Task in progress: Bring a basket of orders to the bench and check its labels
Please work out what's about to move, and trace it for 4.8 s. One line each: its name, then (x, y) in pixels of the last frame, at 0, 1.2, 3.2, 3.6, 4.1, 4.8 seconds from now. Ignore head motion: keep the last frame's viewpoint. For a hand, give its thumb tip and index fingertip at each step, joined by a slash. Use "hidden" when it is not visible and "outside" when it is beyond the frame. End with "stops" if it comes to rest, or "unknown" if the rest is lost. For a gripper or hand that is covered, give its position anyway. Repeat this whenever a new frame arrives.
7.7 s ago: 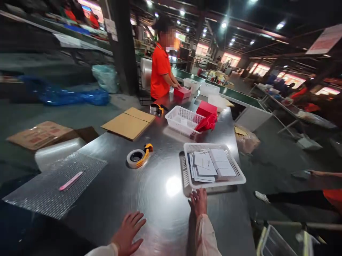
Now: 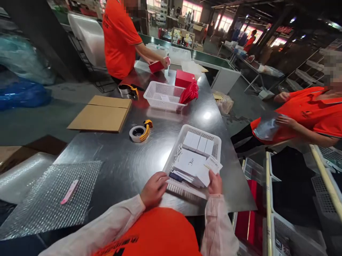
white barcode label slip: hidden (211, 209) (185, 181) (185, 180) (167, 172) (169, 171)
stack of white Dior paper bags: (188, 166) (210, 146) (193, 130) stops
white Dior box: (209, 147) (209, 147) (209, 147) (209, 147) (209, 147) (214, 153)
left hand: (165, 182)/(169, 177) (200, 147)/(203, 143) unknown

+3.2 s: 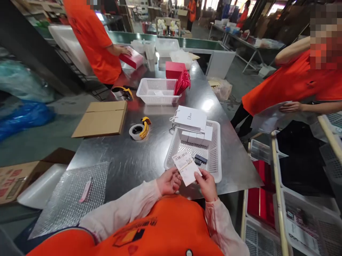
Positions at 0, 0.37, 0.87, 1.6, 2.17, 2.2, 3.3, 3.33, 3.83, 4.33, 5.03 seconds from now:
white barcode label slip: (186, 166) (187, 165) (170, 161) (172, 162) (180, 160) (179, 161) (167, 158) (167, 158) (167, 159) (174, 155) (171, 161)
white Dior box: (208, 135) (208, 135) (208, 135) (214, 137) (192, 164) (193, 163) (202, 167) (203, 167) (201, 161) (183, 165) (178, 167)
right hand: (193, 172)/(193, 170) (191, 175)/(191, 173) (206, 151)/(207, 150) (211, 145)/(221, 139) (192, 184)/(198, 163) (191, 182)/(198, 162) unknown

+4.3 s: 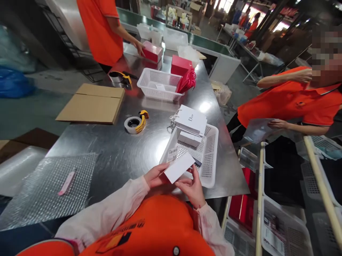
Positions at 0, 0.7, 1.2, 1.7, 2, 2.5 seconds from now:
white barcode label slip: (172, 156) (167, 162) (164, 167) (164, 157) (162, 155) (164, 157)
white Dior box: (180, 167) (174, 168) (197, 168) (208, 142) stops
left hand: (172, 165)/(177, 165) (169, 168)/(174, 168) (164, 168)/(167, 165) (162, 161)/(165, 158) (159, 158)/(162, 154) (162, 158)/(164, 154)
right hand: (176, 183)/(190, 163) (187, 172)/(188, 164) (204, 167)/(210, 163) (205, 142)/(214, 136) (187, 160)/(185, 157) (187, 165)/(184, 164)

